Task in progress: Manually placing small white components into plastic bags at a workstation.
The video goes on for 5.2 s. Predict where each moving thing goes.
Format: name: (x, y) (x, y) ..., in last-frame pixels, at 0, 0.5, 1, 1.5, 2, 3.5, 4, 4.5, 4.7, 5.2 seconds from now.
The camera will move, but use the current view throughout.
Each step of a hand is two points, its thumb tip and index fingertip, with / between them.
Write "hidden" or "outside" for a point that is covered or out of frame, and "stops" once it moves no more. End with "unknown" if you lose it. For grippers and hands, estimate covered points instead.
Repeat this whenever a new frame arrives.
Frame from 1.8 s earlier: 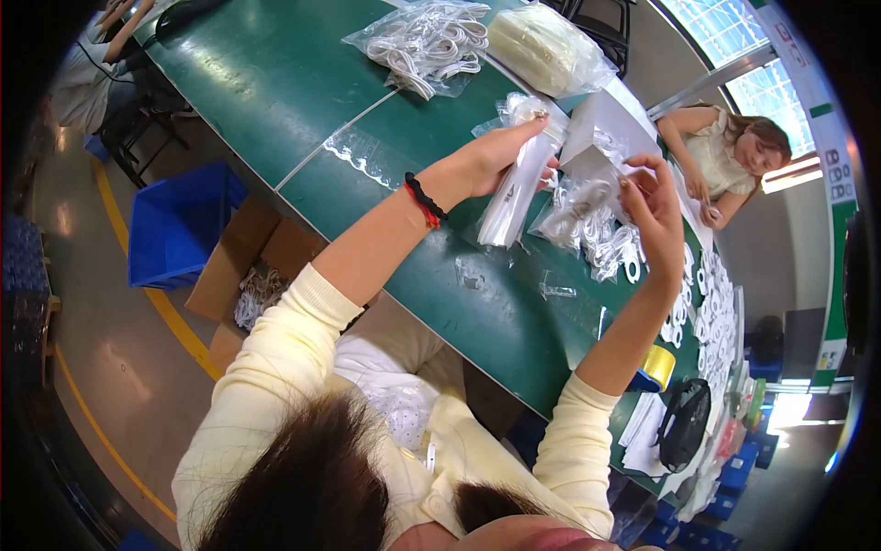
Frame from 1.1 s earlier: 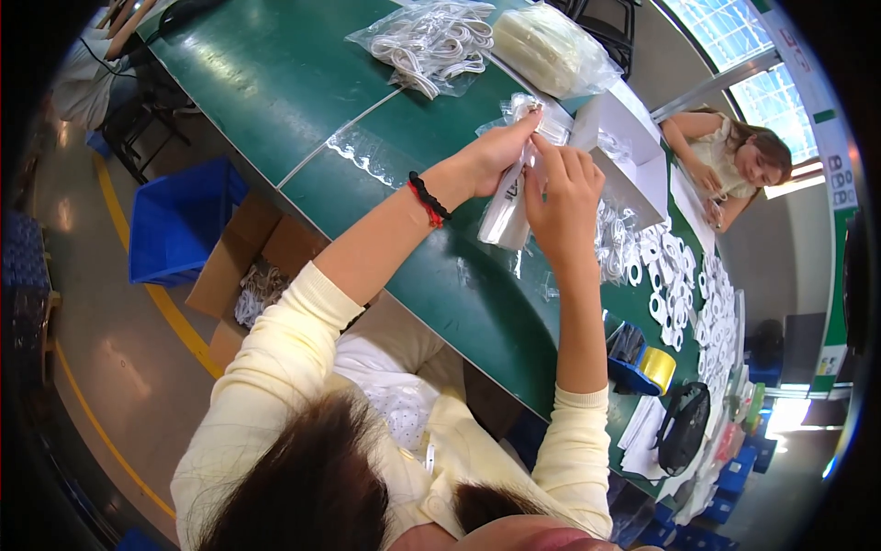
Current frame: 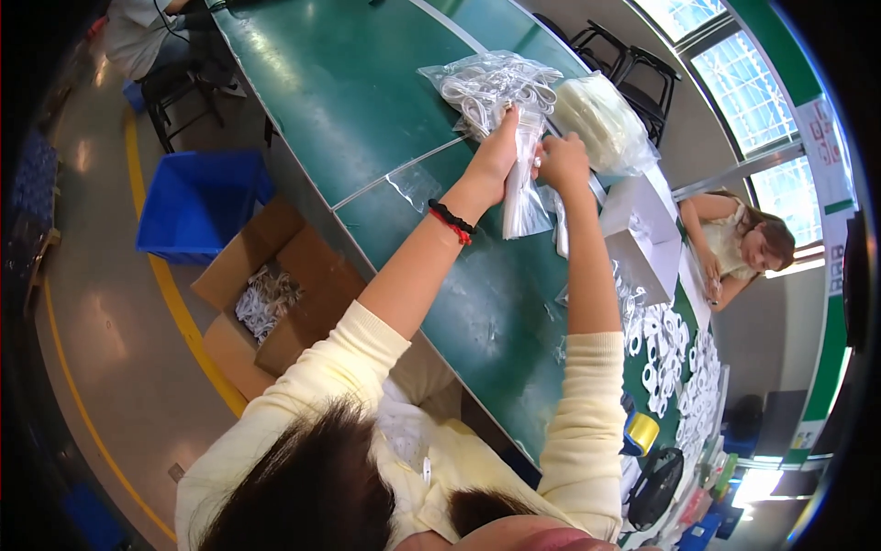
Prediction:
stack of small clear plastic bags: (523, 182) (533, 236) (536, 252) (535, 251) (540, 215) (535, 203) (524, 163) (538, 230) (542, 235) (542, 241)
coiled white cable: (542, 149) (600, 192) (597, 213) (544, 260) (611, 253) hidden hidden hidden hidden hidden
coiled white cable: hidden hidden hidden hidden hidden hidden hidden (605, 180) (610, 190) (598, 197)
left hand: (513, 108)/(539, 133) (573, 163)/(582, 204) (582, 188)/(591, 231) (581, 172)/(589, 212) (560, 146)/(574, 177) (547, 134)/(563, 163) (483, 90)/(530, 109) (572, 154)/(584, 196) (576, 166)/(584, 211) (580, 175)/(587, 219)
right hand: (540, 154)/(550, 149) (616, 202)/(614, 182) (605, 219)/(616, 188) (584, 233)/(590, 208) (634, 222)/(636, 204) (575, 155)/(585, 139) (531, 130)/(530, 125) (635, 164)/(628, 166) (630, 165)/(630, 179) (612, 160)/(624, 182)

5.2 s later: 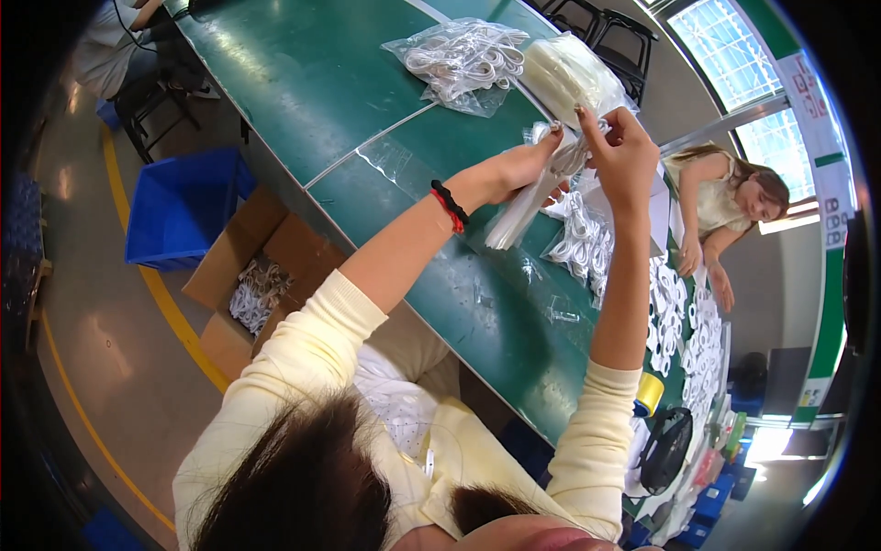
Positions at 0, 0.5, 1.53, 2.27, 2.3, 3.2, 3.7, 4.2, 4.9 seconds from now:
stack of small clear plastic bags: (524, 201) (526, 214) (520, 216) (521, 228) (520, 229) (525, 221) (528, 215) (529, 216) (532, 206)
coiled white cable: (577, 150) (590, 147) (594, 170) (590, 193) (589, 190) (594, 170) (579, 167) (578, 170) (560, 189)
left hand: (557, 131)/(569, 175) (563, 139)/(581, 180) (560, 140)/(578, 183) (578, 164)/(588, 209) (575, 162)/(586, 207) (567, 146)/(585, 192) (560, 134)/(584, 179) (562, 136)/(586, 174) (569, 133)/(575, 168)
right hand: (588, 111)/(604, 133) (605, 112)/(600, 133) (595, 180)/(593, 152) (587, 206)/(582, 184) (586, 200)/(584, 175) (599, 172)/(602, 137) (579, 182)/(595, 160) (583, 184)/(591, 179) (598, 168)/(597, 157)

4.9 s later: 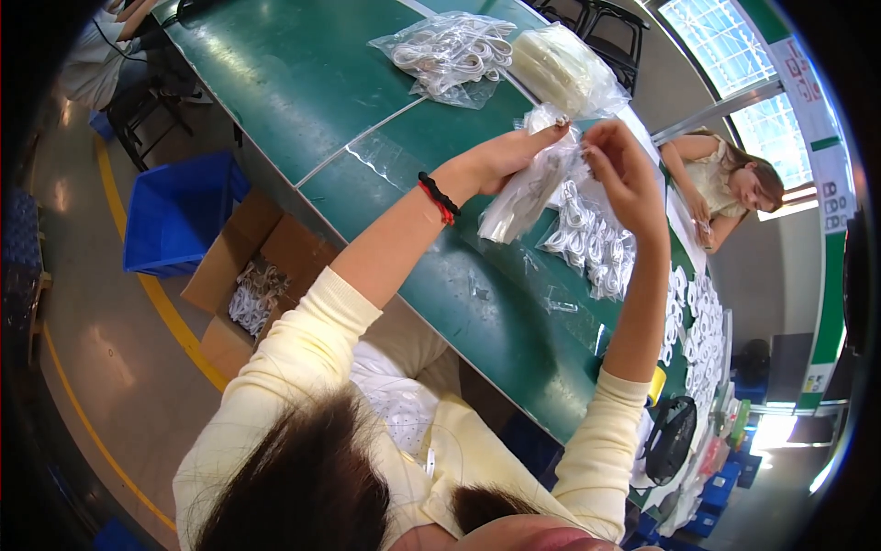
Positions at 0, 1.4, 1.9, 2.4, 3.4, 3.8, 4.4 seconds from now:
stack of small clear plastic bags: (523, 196) (484, 149) (488, 145) (492, 150) (475, 130) (497, 157) (513, 225)
coiled white cable: hidden hidden hidden hidden (498, 51) (570, 69) (584, 198)
left hand: (557, 120)/(566, 156) (489, 76)/(512, 93) (491, 73)/(516, 101) (504, 80)/(529, 108) (456, 67)/(481, 88) (510, 79)/(530, 113) (571, 168)/(571, 217)
right hand: (588, 154)/(586, 142) (506, 128)/(508, 103) (510, 104)/(518, 89) (525, 104)/(532, 84) (495, 55)/(509, 46) (594, 79)/(586, 77) (619, 168)/(604, 181)

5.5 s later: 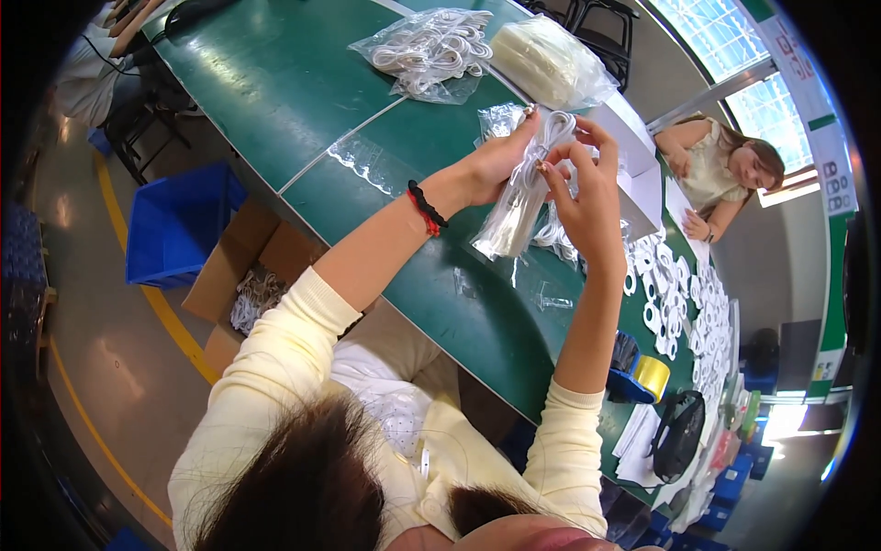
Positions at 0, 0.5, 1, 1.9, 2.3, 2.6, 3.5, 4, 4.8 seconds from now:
stack of small clear plastic bags: (515, 207) (509, 214) (505, 206) (506, 190) (501, 197) (493, 201) (504, 196) (494, 207) (453, 110)
coiled white cable: (541, 149) (537, 172) (511, 211) hidden hidden hidden hidden hidden hidden
left hand: (532, 108)/(568, 137) (545, 125)/(561, 166) (544, 118)/(554, 156) (532, 114)/(547, 144) (536, 115)/(549, 147) (540, 127)/(549, 163) (543, 127)/(553, 162) (546, 136)/(553, 173) (394, 67)/(434, 59)
right hand: (547, 167)/(556, 160) (555, 169)/(564, 163) (548, 172)/(556, 164) (556, 165)/(560, 143) (524, 177)/(534, 158) (523, 185)/(546, 170) (566, 157)/(579, 139) (525, 194)/(545, 172) (464, 60)/(474, 66)

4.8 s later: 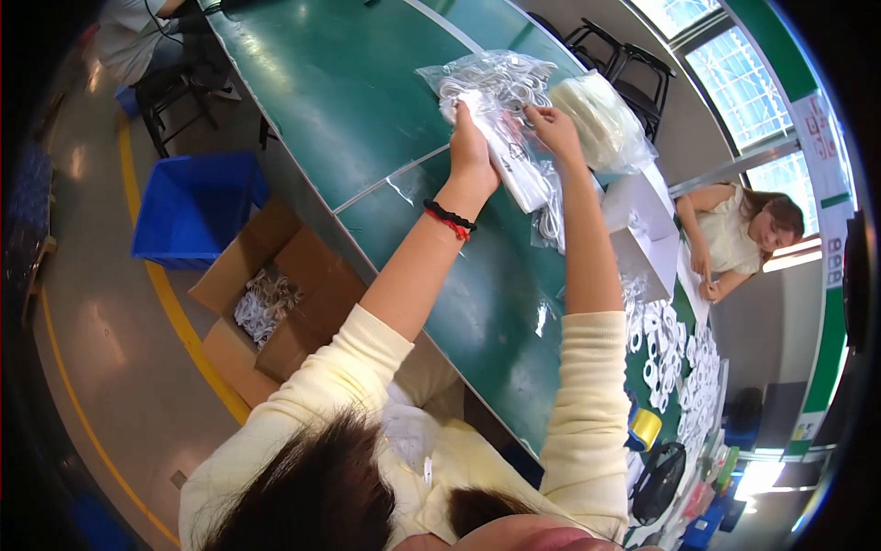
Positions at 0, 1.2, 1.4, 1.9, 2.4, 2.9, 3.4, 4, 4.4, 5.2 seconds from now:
stack of small clear plastic bags: (509, 158) (530, 240) (539, 237) (541, 237) (538, 238) (530, 188) (532, 225) (567, 189) (539, 184) (541, 207)
coiled white cable: (526, 110) (585, 189) (598, 180) (578, 189) (544, 241) hidden hidden hidden hidden hidden
left hand: (461, 103)/(500, 104) (571, 167)/(590, 202) (574, 168)/(594, 203) (573, 158)/(595, 183) (575, 161)/(590, 186) (522, 120)/(547, 142) (560, 152)/(574, 183) (536, 97)/(583, 125) (528, 103)/(576, 130) (553, 128)/(581, 154)
right hand: (523, 108)/(529, 113) (611, 178)/(606, 165) (624, 174)/(624, 158) (583, 209)/(592, 196) (587, 213)/(594, 210) (593, 185)/(598, 160) (561, 201)/(568, 191) (530, 148)/(532, 134) (502, 161)/(504, 147) (588, 158)/(596, 148)

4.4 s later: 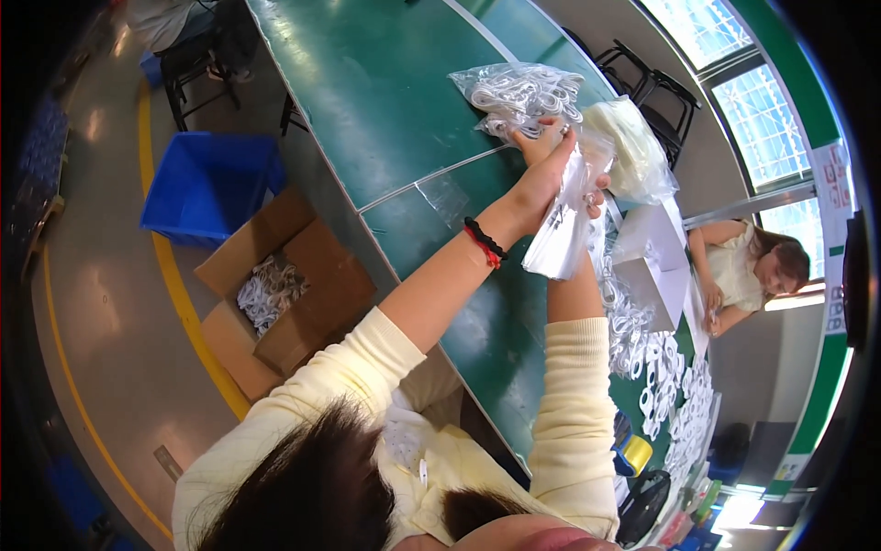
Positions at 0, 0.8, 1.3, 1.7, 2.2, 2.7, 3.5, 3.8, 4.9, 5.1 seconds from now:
stack of small clear plastic bags: (569, 209) (567, 233) (560, 261) (556, 271) (558, 268) (555, 276) (560, 273) (557, 273) (559, 277) (565, 275)
coiled white cable: hidden (612, 183) (640, 217) (631, 238) (613, 225) (604, 249) (591, 248) (590, 251) (593, 251) (594, 242)
left hand: (568, 128)/(611, 161) (588, 155)/(612, 185) (608, 195)/(614, 231) (612, 211)/(617, 248) (607, 197)/(618, 235) (617, 216)/(617, 249) (610, 202)/(616, 233) (611, 203)/(617, 228) (614, 205)/(619, 236) (611, 195)/(628, 230)
right hand: (528, 178)/(532, 164) (616, 188)/(624, 177) (651, 208)/(653, 207) (636, 229)/(639, 212) (613, 246)/(630, 234) (613, 260)/(625, 257) (609, 254)/(621, 248) (603, 252)/(614, 247) (612, 253)/(620, 248) (625, 250)/(631, 246)

